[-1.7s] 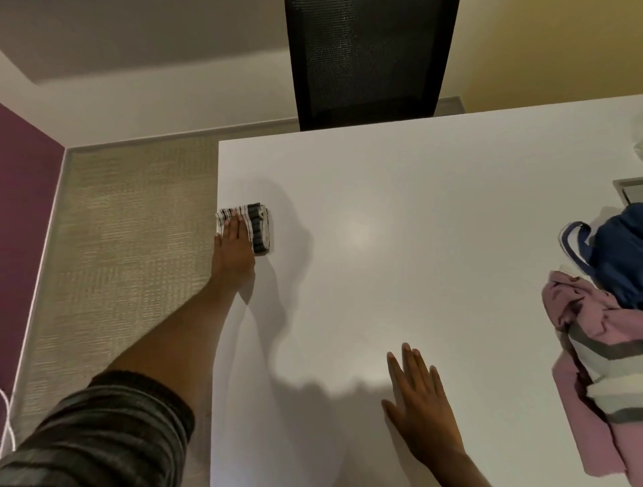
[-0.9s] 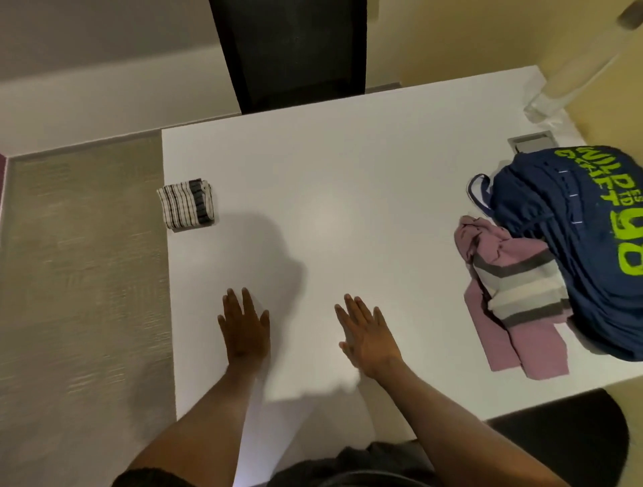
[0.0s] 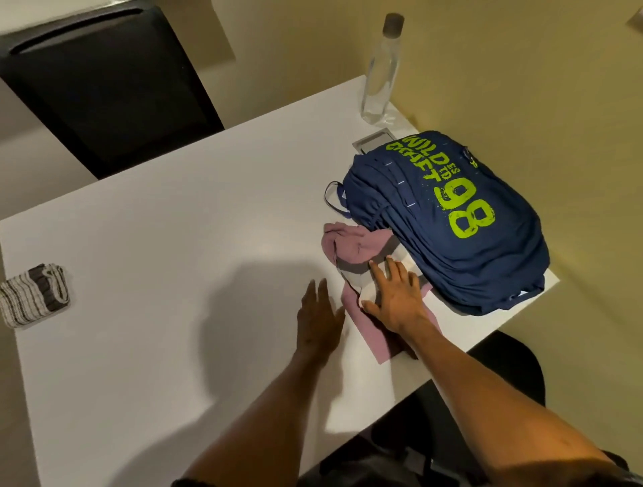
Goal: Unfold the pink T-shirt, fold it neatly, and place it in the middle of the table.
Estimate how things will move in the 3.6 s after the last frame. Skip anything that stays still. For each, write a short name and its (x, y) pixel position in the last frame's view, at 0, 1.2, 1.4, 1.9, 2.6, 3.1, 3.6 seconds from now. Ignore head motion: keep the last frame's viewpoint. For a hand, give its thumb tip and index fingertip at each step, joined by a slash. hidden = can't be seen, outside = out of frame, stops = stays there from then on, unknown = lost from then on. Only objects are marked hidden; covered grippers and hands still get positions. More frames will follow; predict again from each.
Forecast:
pink T-shirt with grey stripes: (368, 286) (314, 346) (318, 344) (272, 372) (227, 360) (129, 398) (104, 351)
left hand: (343, 305)/(321, 278) (337, 270)/(337, 259) (338, 267)/(329, 271) (274, 277)/(266, 272) (112, 269)/(142, 259) outside outside
right hand: (364, 302)/(374, 264) (288, 371)/(297, 336) (288, 367)/(297, 333) (281, 333)/(276, 328) (212, 325)/(199, 288) (91, 363)/(67, 306) (116, 252)/(107, 235)

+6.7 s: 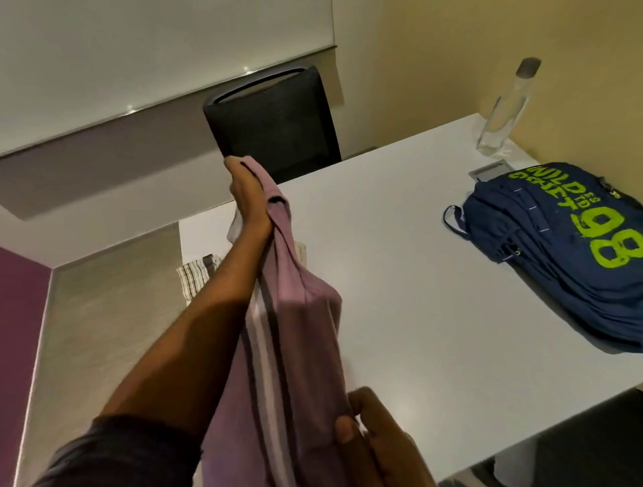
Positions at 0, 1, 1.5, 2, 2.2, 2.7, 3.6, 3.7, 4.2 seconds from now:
pink T-shirt with grey stripes: (281, 346) (351, 320) (363, 321) (361, 323) (335, 323) (323, 331) (336, 329) (337, 331) (341, 333)
left hand: (254, 170)/(261, 179) (378, 223)/(368, 225) (407, 222)/(388, 210) (402, 252)/(390, 234) (369, 308)/(358, 287) (292, 417)/(276, 398) (449, 429)/(446, 422) (475, 442)/(466, 443) (475, 411)/(468, 419)
right hand: (347, 421)/(336, 399) (499, 351)/(493, 348) (493, 370)/(488, 356) (522, 385)/(515, 374) (527, 413)/(539, 416) (471, 319)/(471, 296) (500, 460)/(490, 422) (503, 454)/(495, 428) (502, 435)/(504, 440)

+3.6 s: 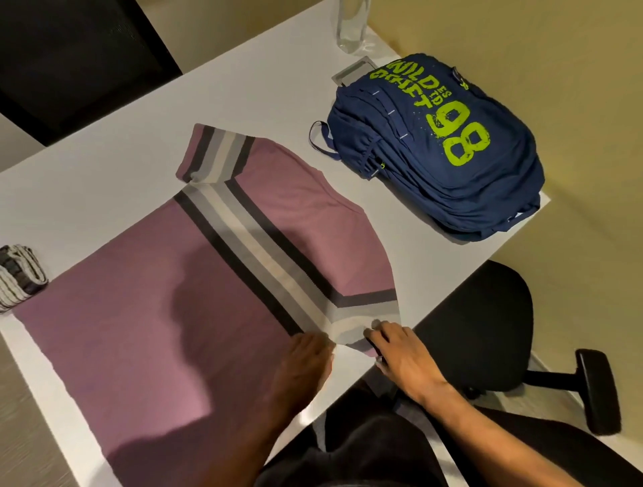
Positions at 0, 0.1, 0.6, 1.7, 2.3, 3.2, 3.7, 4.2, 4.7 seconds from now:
pink T-shirt with grey stripes: (206, 296) (206, 299) (208, 302) (206, 296) (211, 298) (207, 310) (204, 308) (216, 295) (217, 295)
left hand: (333, 360)/(333, 352) (356, 363)/(351, 364) (356, 334)/(352, 342) (357, 392)/(360, 351) (322, 362)/(325, 324) (331, 384)/(333, 353) (352, 315)/(349, 303) (315, 303)/(315, 308) (323, 333)/(318, 307)
right hand: (380, 367)/(371, 337) (383, 360)/(375, 341) (377, 349)/(379, 353) (376, 295)/(374, 300) (349, 248)/(348, 221) (384, 340)/(405, 339) (359, 313)/(354, 307) (342, 254)/(343, 261) (340, 283)/(338, 271)

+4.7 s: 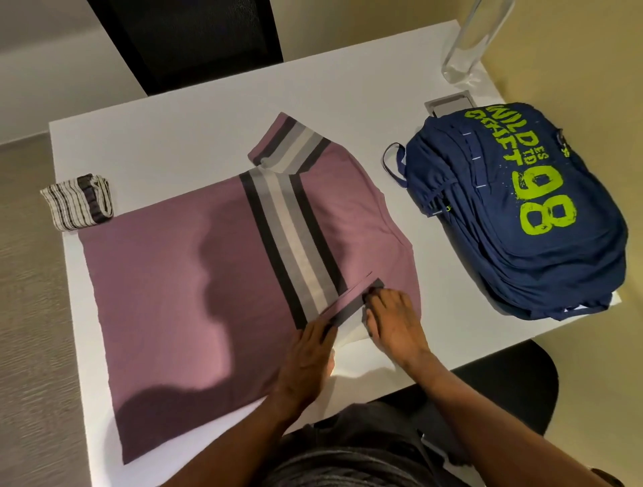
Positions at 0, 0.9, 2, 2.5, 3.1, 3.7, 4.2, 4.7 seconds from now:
pink T-shirt with grey stripes: (249, 281) (250, 285) (243, 252) (241, 248) (242, 249) (245, 256) (262, 310) (254, 308)
left hand: (333, 352)/(337, 326) (186, 421)/(203, 396) (103, 316)/(104, 328) (118, 309)/(103, 302) (209, 312)/(198, 288) (145, 333)/(123, 317) (155, 393)/(135, 372) (242, 274)/(230, 248)
right hand: (366, 311)/(368, 298) (396, 348)/(390, 321) (373, 227)/(372, 228) (352, 230)/(360, 219) (297, 285)/(297, 256) (361, 270)/(376, 246) (379, 329)/(395, 302) (324, 239)/(335, 215)

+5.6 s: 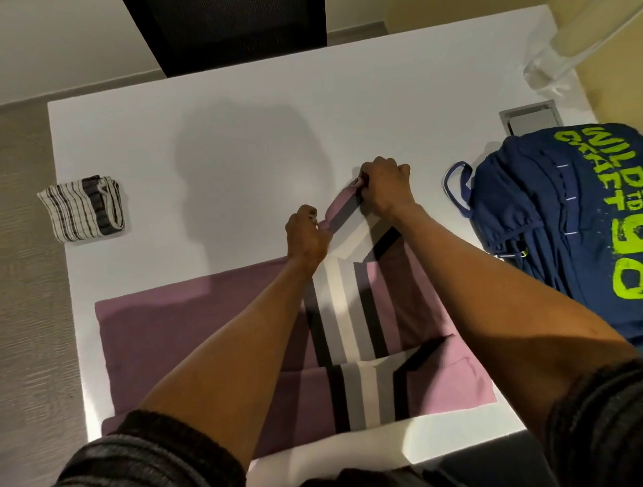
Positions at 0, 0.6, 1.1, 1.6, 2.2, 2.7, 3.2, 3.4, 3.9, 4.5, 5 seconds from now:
pink T-shirt with grey stripes: (296, 346) (297, 350) (295, 347) (300, 354) (295, 358) (294, 373) (294, 378) (293, 384) (296, 380) stops
left hand: (327, 231)/(316, 213) (335, 282)/(339, 276) (340, 305)/(348, 276) (303, 262)/(304, 238) (166, 312)/(165, 301) (115, 349)/(112, 349) (137, 385)/(132, 371) (162, 362)/(163, 360) (297, 343)/(289, 311) (194, 362)/(174, 336) (161, 384)/(148, 365)
right hand: (371, 191)/(367, 184) (402, 286)/(406, 286) (382, 310)/(383, 276) (390, 245)/(387, 228) (418, 234)/(413, 231) (442, 282)/(440, 276) (443, 326)/(437, 309) (421, 319)/(421, 302) (334, 332)/(343, 297) (396, 300)/(414, 268) (360, 335)/(372, 299)

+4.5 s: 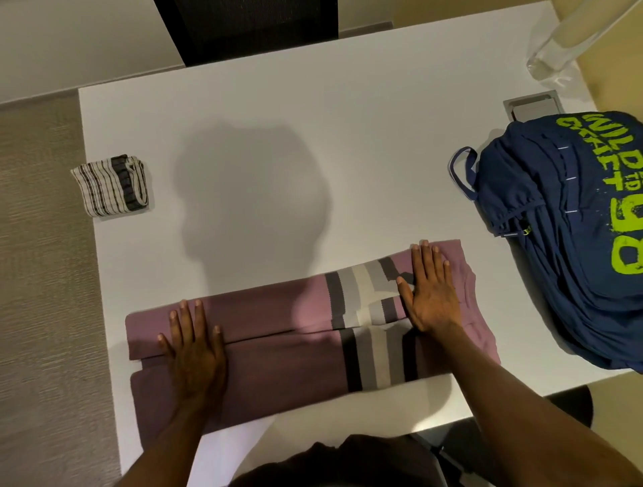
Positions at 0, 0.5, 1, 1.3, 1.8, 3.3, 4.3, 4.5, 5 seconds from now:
pink T-shirt with grey stripes: (309, 339) (309, 339) (310, 359) (307, 356) (306, 353) (371, 325) stops
left hand: (213, 329)/(194, 305) (182, 348)/(170, 331) (131, 372)/(130, 367) (137, 356)/(136, 363) (146, 366)/(139, 372) (332, 352)/(332, 309) (339, 313)/(339, 313) (341, 288)/(346, 272) (354, 279)/(351, 272)
right hand: (403, 275)/(421, 246) (370, 303)/(381, 271) (245, 387)/(255, 363) (214, 404)/(223, 387) (217, 396)/(221, 387) (345, 306)/(327, 305) (360, 363)/(376, 354) (363, 368)/(373, 364) (372, 365)/(375, 366)

